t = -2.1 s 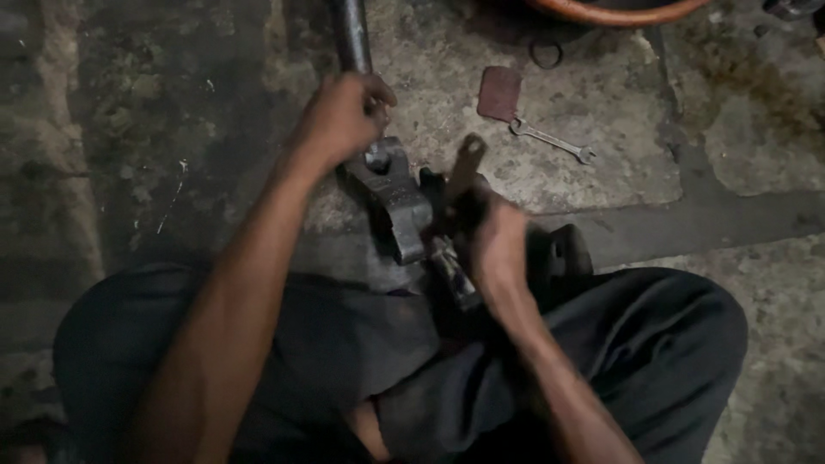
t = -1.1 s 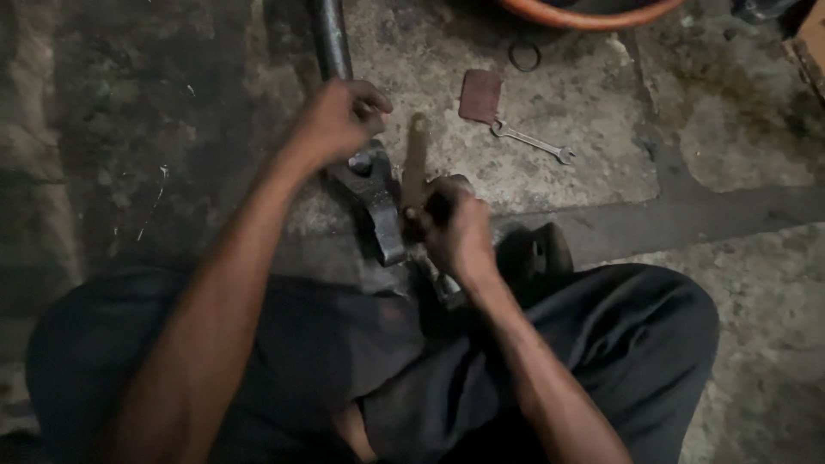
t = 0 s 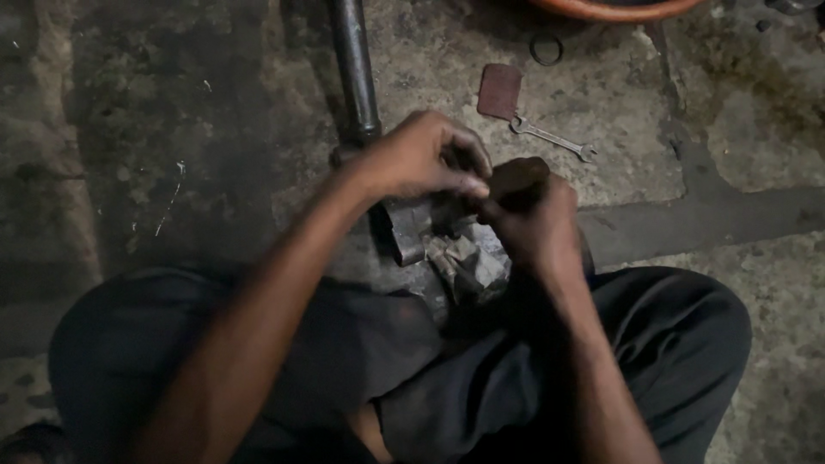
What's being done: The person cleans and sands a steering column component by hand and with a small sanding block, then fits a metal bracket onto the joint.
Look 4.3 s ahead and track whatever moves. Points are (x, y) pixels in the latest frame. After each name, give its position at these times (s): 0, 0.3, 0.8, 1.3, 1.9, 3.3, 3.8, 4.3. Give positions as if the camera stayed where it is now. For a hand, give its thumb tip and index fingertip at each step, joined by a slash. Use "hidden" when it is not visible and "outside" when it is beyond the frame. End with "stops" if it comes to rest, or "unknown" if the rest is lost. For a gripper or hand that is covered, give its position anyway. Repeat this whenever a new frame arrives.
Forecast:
steering column with hub joint: (366, 133) (366, 133) (366, 133) (377, 131) (379, 128) (377, 128) (364, 93) (369, 99)
flat metal scraper blade: (513, 177) (532, 169) (475, 215) (461, 215) (456, 215) (480, 215) (445, 216) (451, 218)
left hand: (481, 195)/(487, 179) (469, 213)/(473, 184) (456, 223)/(465, 204) (420, 193)/(421, 191) (427, 189)/(420, 196) (420, 214)/(415, 194) (401, 174)/(404, 160) (398, 178)/(402, 163)
right hand: (479, 198)/(493, 194) (494, 178)/(523, 151) (497, 211)/(508, 204) (477, 209)/(496, 200) (480, 212)/(496, 202) (492, 206)/(509, 197) (461, 209)/(491, 199) (475, 215)/(504, 210)

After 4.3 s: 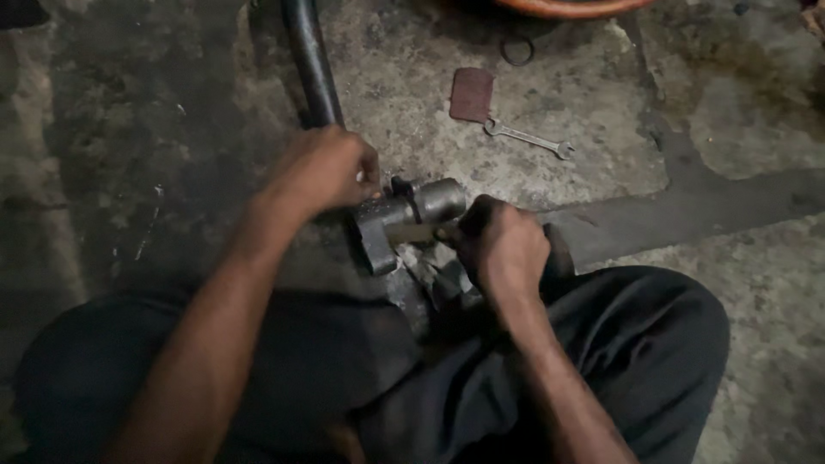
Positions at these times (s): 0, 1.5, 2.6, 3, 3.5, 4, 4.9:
steering column with hub joint: (327, 122) (327, 152) (324, 156) (327, 150) (329, 136) (329, 136) (327, 142)
flat metal scraper blade: (419, 233) (453, 180) (459, 181) (462, 180) (445, 168) (433, 197) (436, 181)
left hand: (366, 197)/(369, 182) (396, 201)/(409, 191) (406, 211)/(415, 202) (411, 212)/(417, 202) (400, 192)/(407, 187) (388, 187)/(402, 182) (395, 194)/(402, 189)
right hand: (443, 229)/(471, 222) (421, 204)/(429, 197) (429, 212)/(434, 205) (427, 213)/(436, 206) (424, 208)/(424, 196) (412, 214)/(419, 197) (420, 207)/(425, 199)

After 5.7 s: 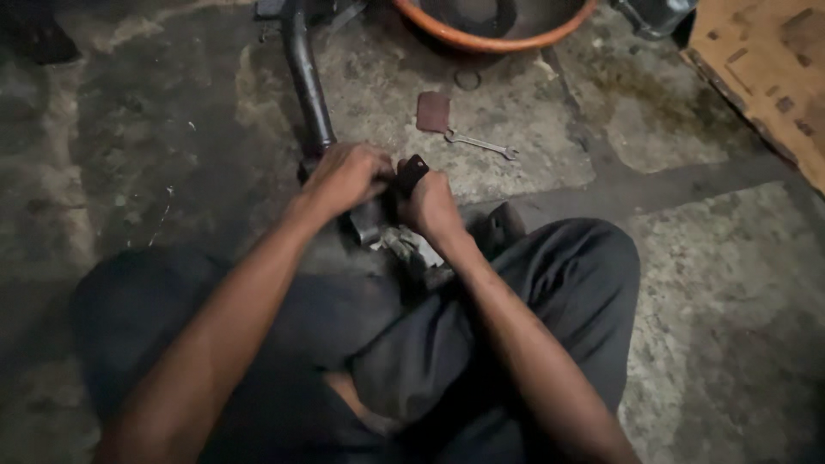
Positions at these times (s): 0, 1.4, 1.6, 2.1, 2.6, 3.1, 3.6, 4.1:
flat metal scraper blade: (410, 175) (410, 176) (408, 178) (422, 169) (391, 188) (389, 188) (382, 201) (380, 205)
left hand: (380, 186)/(389, 174) (379, 194)/(385, 183) (374, 185)/(386, 179) (381, 188)/(389, 178) (393, 162)/(384, 147) (399, 156)/(380, 139) (385, 161)/(371, 161) (394, 167)/(378, 151)
right hand: (399, 189)/(402, 181) (392, 198)/(412, 194) (394, 195)/(406, 186) (401, 192)/(411, 186) (411, 201)/(413, 207) (399, 216)/(401, 219) (406, 226)/(407, 229) (380, 246)/(393, 247)

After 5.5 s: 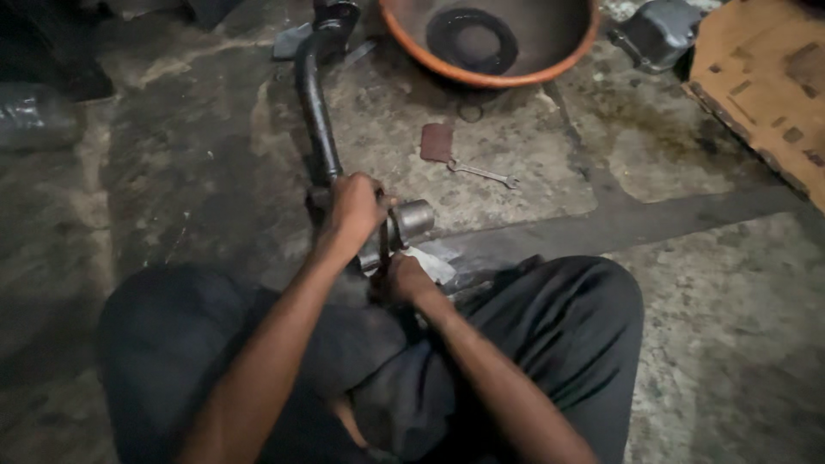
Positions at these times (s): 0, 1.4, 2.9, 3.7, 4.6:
steering column with hub joint: (333, 173) (338, 185) (339, 189) (318, 187) (261, 183)
flat metal scraper blade: (385, 241) (402, 229) (488, 203) (426, 203) (400, 208)
dirty white rag: (432, 266) (432, 266) (432, 266) (432, 266) (306, 288)
left hand: (394, 200)/(380, 194) (305, 114)/(302, 109) (401, 228)/(323, 202) (347, 239)/(325, 218) (281, 231)/(277, 201)
right hand: (376, 287)/(390, 279) (396, 236)/(404, 216) (466, 201)/(463, 202) (424, 211)/(415, 220) (400, 228)/(401, 231)

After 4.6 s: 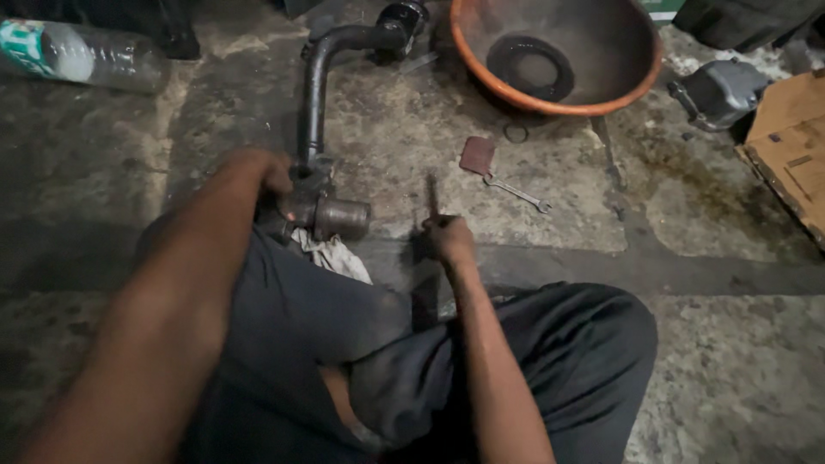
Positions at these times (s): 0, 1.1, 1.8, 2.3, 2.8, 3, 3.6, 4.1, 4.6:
steering column with hub joint: (309, 155) (316, 144) (331, 106) (299, 112) (265, 112) (267, 104) (280, 130) stops
flat metal scraper blade: (433, 204) (418, 200) (418, 159) (379, 153) (385, 179) stops
reddish sandpaper piece: (477, 155) (477, 155) (477, 155) (477, 155) (464, 143) (465, 145) (409, 146) (336, 122) (337, 124)
dirty white rag: (335, 258) (322, 241) stops
left hand: (318, 204)/(319, 176) (337, 167)/(289, 145) (349, 115)/(330, 114) (320, 106)/(307, 108) (281, 90)/(260, 91) (280, 70)/(242, 74) (277, 109)/(270, 99) (311, 99)/(299, 117) (318, 83)/(321, 85)
right hand: (429, 224)/(430, 227) (420, 218)/(433, 216) (410, 199)/(429, 183) (394, 184)/(412, 171) (451, 139)/(476, 111) (455, 139)/(465, 125) (404, 148)/(404, 94) (347, 115)/(350, 106) (351, 109)/(361, 81)

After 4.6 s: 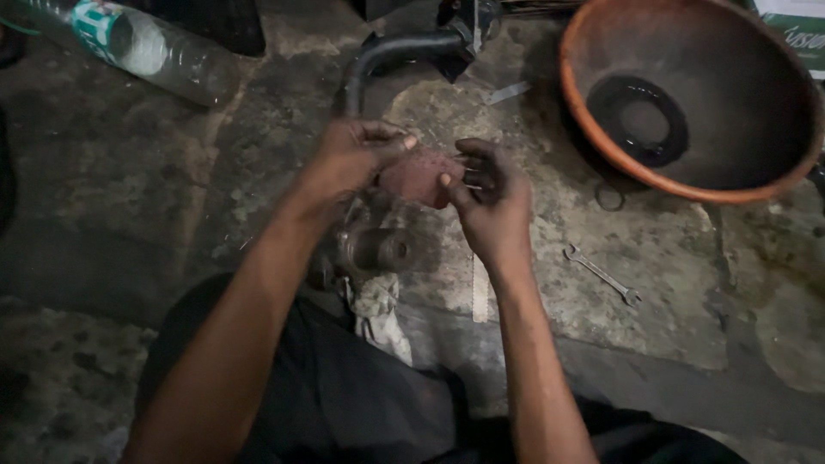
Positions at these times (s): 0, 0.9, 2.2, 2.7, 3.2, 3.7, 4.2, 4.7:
steering column with hub joint: (361, 206) (361, 206) (363, 195) (340, 182) (340, 179) (349, 181) (358, 184) (361, 182)
reddish sandpaper piece: (420, 178) (408, 190) (392, 223) (390, 221) (372, 252) (384, 228) (394, 238) (382, 241)
left hand: (412, 140)/(414, 139) (416, 226)/(403, 169) (363, 88)/(363, 79) (357, 76)/(361, 70) (357, 73)/(365, 69) (357, 78)/(364, 78) (356, 78)/(364, 71) (366, 82)/(377, 74)
right hand: (446, 178)/(464, 146) (434, 206)/(434, 194) (396, 232)/(377, 223) (387, 227)/(373, 228) (384, 252)/(360, 242) (383, 235)/(358, 223) (394, 265)/(384, 265) (389, 250)/(374, 245)

